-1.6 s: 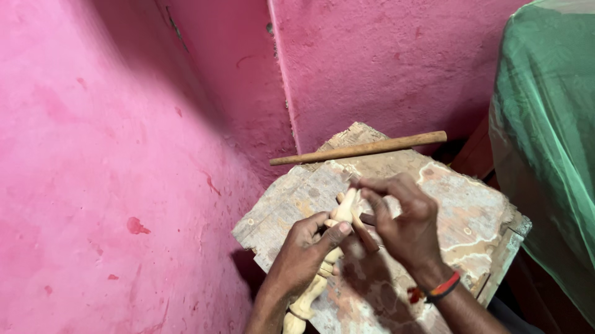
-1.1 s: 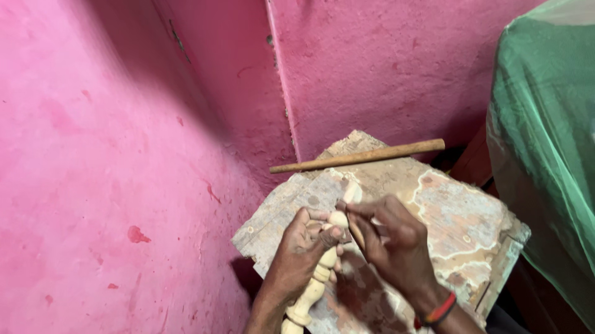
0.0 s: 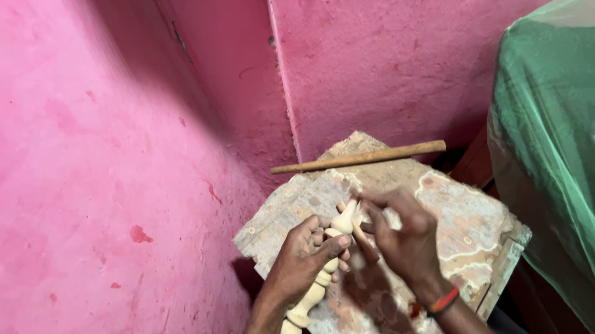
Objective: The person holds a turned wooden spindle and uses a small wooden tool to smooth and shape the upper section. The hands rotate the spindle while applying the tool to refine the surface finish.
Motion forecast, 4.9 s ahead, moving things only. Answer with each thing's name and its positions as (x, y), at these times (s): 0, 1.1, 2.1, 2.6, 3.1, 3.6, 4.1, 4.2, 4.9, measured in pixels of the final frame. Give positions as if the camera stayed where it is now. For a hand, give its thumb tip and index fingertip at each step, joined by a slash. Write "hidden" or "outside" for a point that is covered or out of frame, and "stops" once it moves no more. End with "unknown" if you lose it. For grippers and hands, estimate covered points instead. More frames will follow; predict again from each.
left hand: (346, 238)/(344, 228) (346, 233)/(354, 228) (335, 228)/(343, 224) (342, 233)/(347, 228) (334, 227)/(346, 234) (344, 233)/(339, 225) (340, 230)/(349, 223) (338, 226)/(348, 221) (342, 229)/(345, 211)
right hand: (365, 204)/(362, 195) (365, 206)/(361, 193) (360, 208)/(355, 200) (361, 206)/(359, 195) (361, 208)/(358, 200) (356, 209)/(351, 200) (360, 208)/(358, 195) stops

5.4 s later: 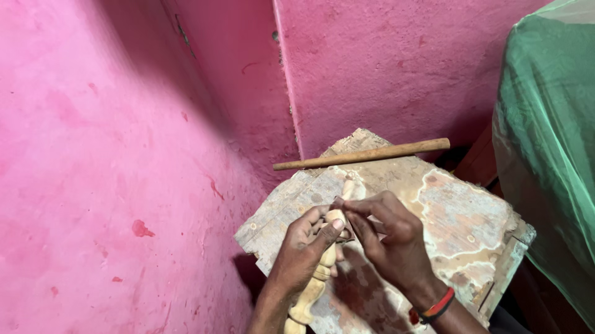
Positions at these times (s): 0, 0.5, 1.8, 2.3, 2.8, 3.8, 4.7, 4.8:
pale turned wooden spindle: (323, 272) (324, 268) (322, 255) (320, 255) (321, 257) (323, 265) (323, 271) (324, 266)
left hand: (339, 219)/(345, 213) (347, 233)/(338, 216) (344, 215)/(344, 206) (344, 215)/(344, 208) (340, 213)/(346, 205) (341, 217)/(350, 209) (349, 231)/(346, 206) (347, 230)/(347, 209)
right hand: (352, 205)/(348, 197) (360, 201)/(355, 190) (357, 184)/(356, 178) (357, 188)/(355, 187) (362, 185)/(359, 183) (359, 198)/(358, 191) (357, 204)/(354, 195) (361, 200)/(358, 192)

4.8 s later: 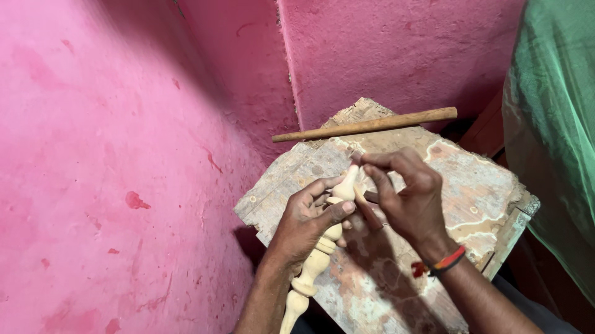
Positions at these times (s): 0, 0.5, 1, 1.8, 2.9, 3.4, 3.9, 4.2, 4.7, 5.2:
pale turned wooden spindle: (326, 244) (325, 248) (327, 250) (325, 250) (321, 257) (327, 255) (326, 249) (326, 252) (323, 254) (325, 261)
small wooden-handled smoothing tool: (363, 205) (362, 208) (365, 208) (364, 208) (351, 208) (364, 211) (365, 212) (365, 211) (360, 213) (363, 218)
left hand: (350, 208)/(350, 188) (347, 204)/(350, 186) (352, 210)/(350, 189) (354, 221)/(344, 186) (351, 223)/(342, 197) (351, 219)/(346, 193) (341, 207)/(348, 185) (350, 218)/(350, 193) (343, 212)/(348, 188) (348, 220)/(350, 191)
right hand: (364, 179)/(362, 171) (364, 184)/(360, 173) (370, 178)/(366, 170) (364, 188)/(360, 182) (355, 202)/(350, 190) (367, 187)/(361, 176) (367, 191)/(362, 179) (367, 189)/(362, 177) (360, 196)/(356, 182) (373, 186)/(367, 173)

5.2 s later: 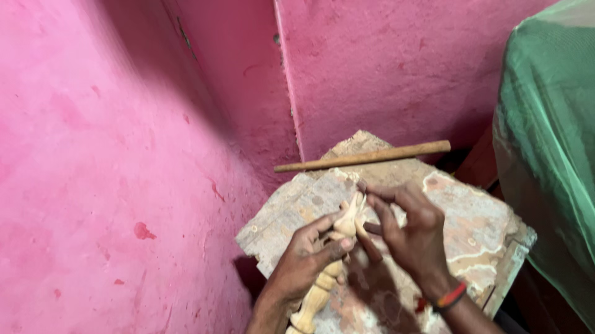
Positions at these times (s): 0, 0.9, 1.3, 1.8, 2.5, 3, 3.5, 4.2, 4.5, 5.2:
small wooden-handled smoothing tool: (363, 237) (364, 233) (353, 221) (366, 237) (363, 233) (364, 235) (365, 231) (363, 236) (350, 219) (363, 229)
left hand: (349, 238)/(350, 210) (350, 235)/(350, 216) (345, 230)/(351, 213) (340, 227)/(348, 207) (342, 229)/(353, 212) (351, 236)/(342, 220) (344, 227)/(349, 210) (347, 228)/(350, 207) (345, 225)/(346, 212) (344, 231)/(350, 224)
right hand: (373, 205)/(367, 192) (367, 209)/(361, 196) (357, 216)/(352, 203) (366, 208)/(360, 196) (362, 213)/(357, 200) (363, 209)/(360, 201) (367, 207)/(363, 196) (362, 210)/(358, 201) (357, 214)/(353, 203) (365, 211)/(359, 201)

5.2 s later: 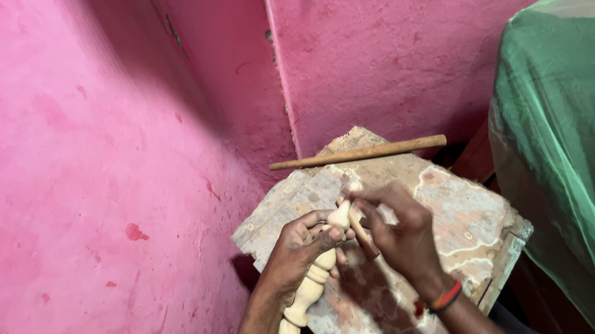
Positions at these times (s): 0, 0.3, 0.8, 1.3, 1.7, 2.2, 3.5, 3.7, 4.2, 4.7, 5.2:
pale turned wooden spindle: (318, 272) (318, 272) (316, 275) (321, 276) (317, 278) (318, 279) (316, 281) (317, 284) stops
small wooden-handled smoothing tool: (359, 229) (359, 230) (348, 219) (360, 228) (345, 220) (358, 230) (356, 231) (341, 229) (356, 236) (356, 233) (349, 235)
left hand: (340, 231)/(345, 224) (337, 230)/(343, 223) (333, 223)/(346, 218) (331, 227)/(349, 223) (341, 233)/(348, 227) (337, 236)/(344, 215) (336, 248)/(337, 224) (336, 247)/(342, 226) (339, 245)/(344, 225) (334, 242)/(341, 221) (339, 248)/(346, 226)
right hand: (360, 212)/(354, 201) (361, 211)/(355, 201) (354, 214)/(349, 200) (367, 200)/(362, 189) (352, 216)/(345, 204) (358, 212)/(353, 203) (356, 222)/(353, 210) (351, 230)/(346, 214) (357, 218)/(353, 206) (357, 223)/(350, 207) (353, 227)/(346, 211)

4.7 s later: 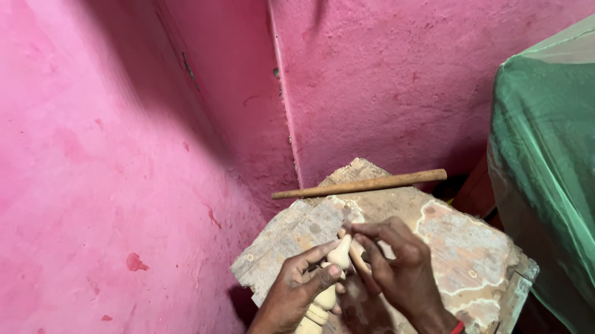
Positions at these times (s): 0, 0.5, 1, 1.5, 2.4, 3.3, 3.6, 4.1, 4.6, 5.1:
pale turned wooden spindle: (318, 313) (318, 318) (322, 312) (329, 304) (341, 277) (344, 272) (344, 270) (348, 268) (345, 268) (344, 275)
small wooden-handled smoothing tool: (359, 261) (352, 263) (348, 261) (361, 270) stops
left hand: (337, 270)/(343, 247) (341, 276)/(348, 253) (343, 278)/(346, 251) (339, 276)/(345, 252) (347, 284)/(351, 256) (346, 276)/(353, 252) (347, 274)/(353, 252) (349, 277)/(357, 255) (344, 277)/(351, 253) (349, 282)/(357, 259)
right hand: (360, 251)/(353, 234) (356, 255)/(349, 239) (352, 258)/(347, 242) (362, 252)/(358, 236) (369, 250)/(357, 241) (368, 252)/(358, 244) (360, 249)/(351, 241) (357, 256)/(364, 234) (368, 246)/(364, 242) (362, 254)/(357, 243)

